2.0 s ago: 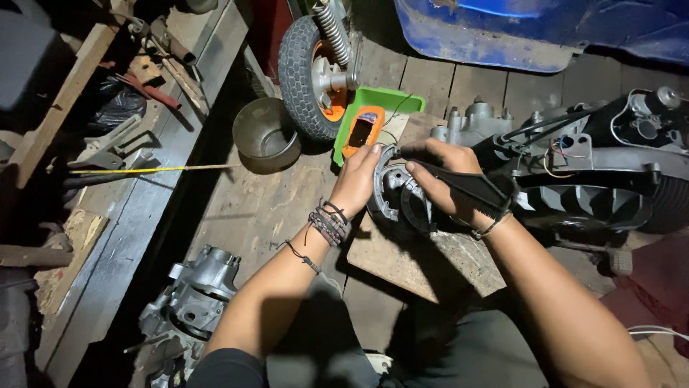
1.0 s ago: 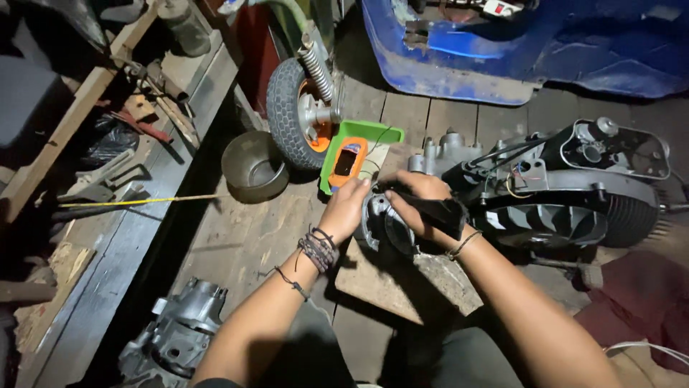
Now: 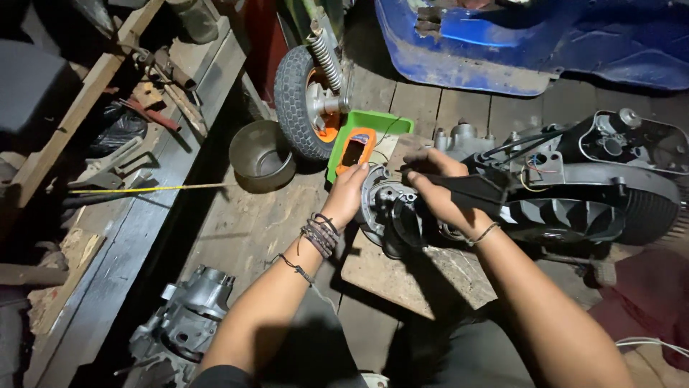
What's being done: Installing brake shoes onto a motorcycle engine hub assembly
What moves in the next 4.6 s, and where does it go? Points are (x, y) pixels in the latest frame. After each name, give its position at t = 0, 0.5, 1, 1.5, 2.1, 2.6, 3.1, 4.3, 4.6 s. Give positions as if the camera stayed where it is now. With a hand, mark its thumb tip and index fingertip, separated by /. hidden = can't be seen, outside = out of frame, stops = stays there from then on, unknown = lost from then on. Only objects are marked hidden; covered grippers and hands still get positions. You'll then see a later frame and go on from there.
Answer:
curved silver brake shoe: (367, 195) (374, 206) (366, 201) (371, 202) (376, 208) (375, 206) (377, 196) (366, 193) (372, 202)
flat dark metal tool: (461, 186) (446, 196) (453, 186) (449, 195) (408, 221) (417, 207) (402, 212) (450, 197) (442, 200)
left hand: (365, 167)/(374, 173) (376, 173)/(380, 184) (367, 169)/(375, 177) (373, 171)/(380, 181) (380, 174)/(378, 186) (377, 175)/(377, 185) (375, 172)/(375, 180) (364, 159)/(370, 172) (375, 172)/(378, 179)
right hand: (408, 173)/(404, 159) (394, 179)/(400, 170) (427, 168)/(421, 152) (399, 181)/(393, 164) (398, 199)/(395, 183) (390, 188)/(388, 179) (393, 194)/(396, 178) (399, 174)/(396, 162) (403, 181)/(397, 173)

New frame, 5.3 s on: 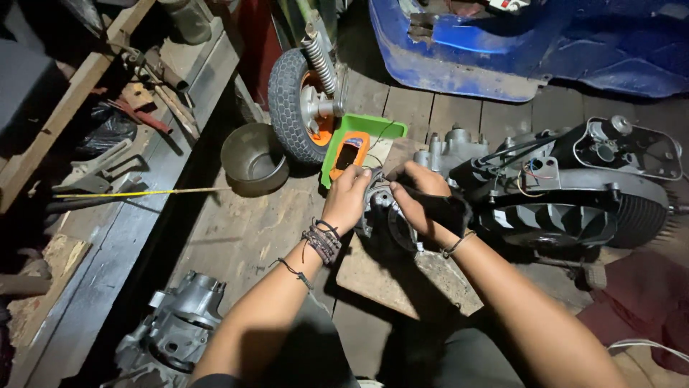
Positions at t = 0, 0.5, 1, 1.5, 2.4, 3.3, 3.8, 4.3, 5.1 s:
curved silver brake shoe: (367, 195) (372, 205) (368, 200) (367, 197) (365, 192) (357, 196) stops
flat dark metal tool: (433, 205) (420, 208) (431, 207) (430, 205) (413, 223) (447, 206) (447, 203) (455, 193) (459, 193)
left hand: (368, 171)/(371, 176) (379, 179)/(377, 184) (372, 177)/(372, 180) (373, 173)/(374, 177) (367, 161)/(374, 167) (355, 162)/(360, 170) (357, 163)/(362, 174) (358, 159)/(363, 168) (362, 166)/(367, 170)
right hand: (394, 184)/(395, 180) (392, 193)/(391, 178) (395, 188)/(402, 186) (395, 187)/(394, 179) (396, 185)/(397, 177) (398, 174)/(392, 159) (394, 177)/(388, 159) (400, 169)/(399, 147) (396, 168)/(395, 152)

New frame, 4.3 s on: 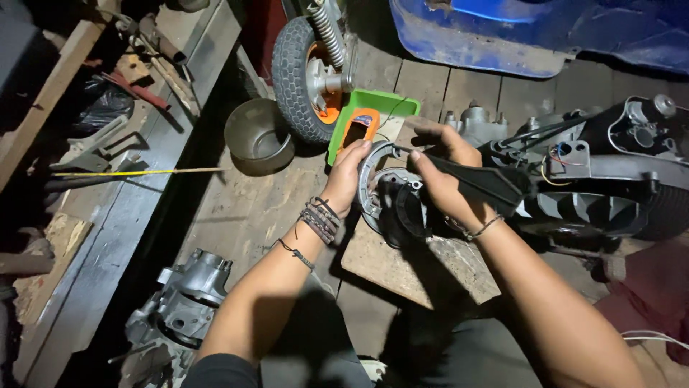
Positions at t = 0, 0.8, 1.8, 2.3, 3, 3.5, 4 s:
curved silver brake shoe: (364, 177) (362, 177) (368, 185) (371, 192) (372, 192) (352, 160) (347, 151)
flat dark metal tool: (474, 179) (478, 178) (456, 173) (457, 175) (459, 170) (479, 164) (482, 171)
left hand: (369, 138)/(373, 148) (372, 147)/(378, 151) (382, 152)/(387, 156) (388, 157)/(393, 160) (389, 158)/(393, 160) (350, 139)/(360, 139) (341, 132)/(350, 132)
right hand: (414, 151)/(414, 127) (410, 150)/(409, 133) (405, 162)/(407, 151) (405, 166)/(407, 154) (405, 162)/(412, 152) (420, 166)/(422, 155) (416, 163)/(416, 149)

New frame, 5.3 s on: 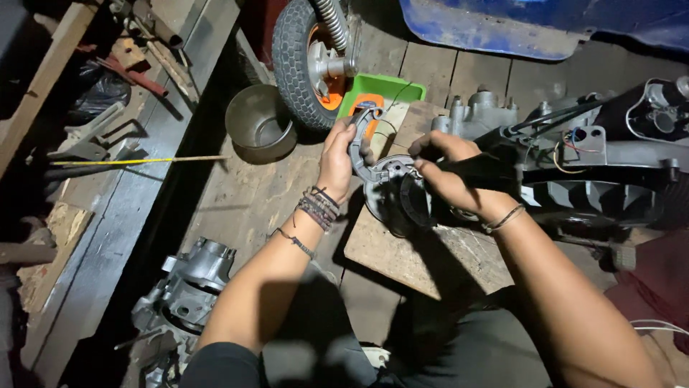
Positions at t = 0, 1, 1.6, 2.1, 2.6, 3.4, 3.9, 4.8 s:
curved silver brake shoe: (356, 145) (378, 173) (374, 177) (401, 169) (408, 170) (393, 137) (379, 143) (392, 150)
flat dark metal tool: (476, 170) (390, 210) (400, 190) (432, 170) (437, 170) (456, 168) (451, 95) (409, 120)
left hand: (353, 128)/(362, 121) (375, 179)/(373, 175) (368, 175)/(370, 174) (398, 180)/(394, 176) (395, 182)/(391, 175) (399, 145)/(395, 149) (377, 133)/(382, 131) (405, 158)/(394, 135)
right hand: (419, 161)/(414, 150) (418, 217)/(415, 211) (415, 204)/(418, 204) (427, 185)/(424, 185) (427, 180)/(425, 182) (408, 169)/(395, 166) (435, 138)/(455, 152) (446, 157)/(436, 129)

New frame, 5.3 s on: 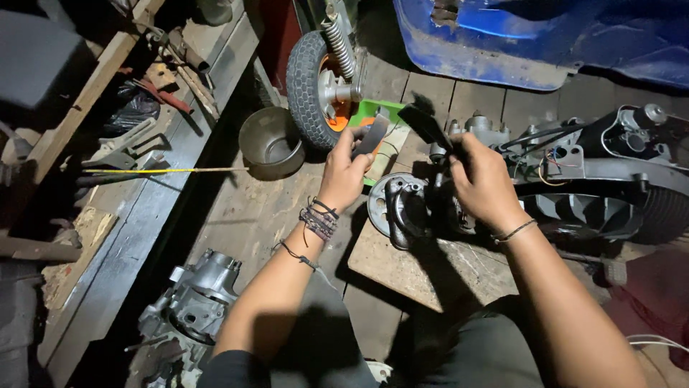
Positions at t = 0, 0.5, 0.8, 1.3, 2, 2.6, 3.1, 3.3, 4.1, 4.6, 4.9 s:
curved silver brake shoe: (371, 137) (383, 153) (387, 145) (390, 147) (384, 140) (380, 138) (357, 141) (366, 146) (375, 148) (376, 151) (367, 150)
flat dark metal tool: (430, 128) (413, 137) (415, 141) (422, 148) (419, 149) (403, 154) (381, 154) (384, 157) (400, 153) (396, 160) (388, 161)
left hand: (370, 153)/(370, 133) (390, 161)/(392, 153) (392, 163)/(390, 151) (401, 169)/(397, 160) (384, 161)/(398, 144) (375, 155)/(382, 132) (349, 165)/(356, 142) (358, 164)/(366, 140) (370, 166)/(375, 143) (369, 170)/(375, 146) (361, 171)/(366, 149)
right hand: (454, 158)/(448, 142) (438, 172)/(431, 150) (436, 183)/(438, 165) (439, 180)/(440, 164) (442, 184)/(443, 169) (425, 151)/(417, 142) (407, 147)/(402, 145) (410, 151)/(405, 152) (421, 155)/(421, 145) (418, 157)/(418, 155) (405, 157)/(398, 147)

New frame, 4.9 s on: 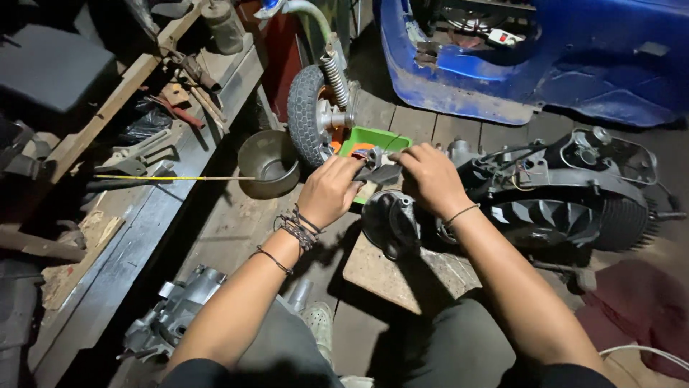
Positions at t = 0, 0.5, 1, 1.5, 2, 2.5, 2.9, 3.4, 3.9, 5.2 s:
curved silver brake shoe: (367, 163) (377, 161) (383, 165) (376, 160) (373, 169) (381, 166) (381, 167) (379, 166) (382, 162) (382, 158)
flat dark metal tool: (384, 174) (394, 174) (401, 176) (391, 175) (399, 174) (401, 181) (404, 176) (391, 183) (404, 171) (397, 175)
left hand: (361, 181)/(366, 161) (369, 175)/(373, 157) (376, 180)/(381, 160) (368, 178)/(371, 158) (368, 174)/(374, 159) (376, 177)/(381, 160) (375, 180)/(381, 162) (371, 179)/(376, 160) (375, 178)/(378, 159) (376, 176)/(380, 155)
right hand: (400, 170)/(394, 161) (407, 169)/(404, 155) (416, 163)/(411, 156) (408, 163)/(399, 155) (416, 157)/(406, 149) (416, 162)/(408, 156) (418, 162)/(414, 151) (405, 172)/(400, 157) (424, 158)/(418, 148) (419, 168)/(404, 158)

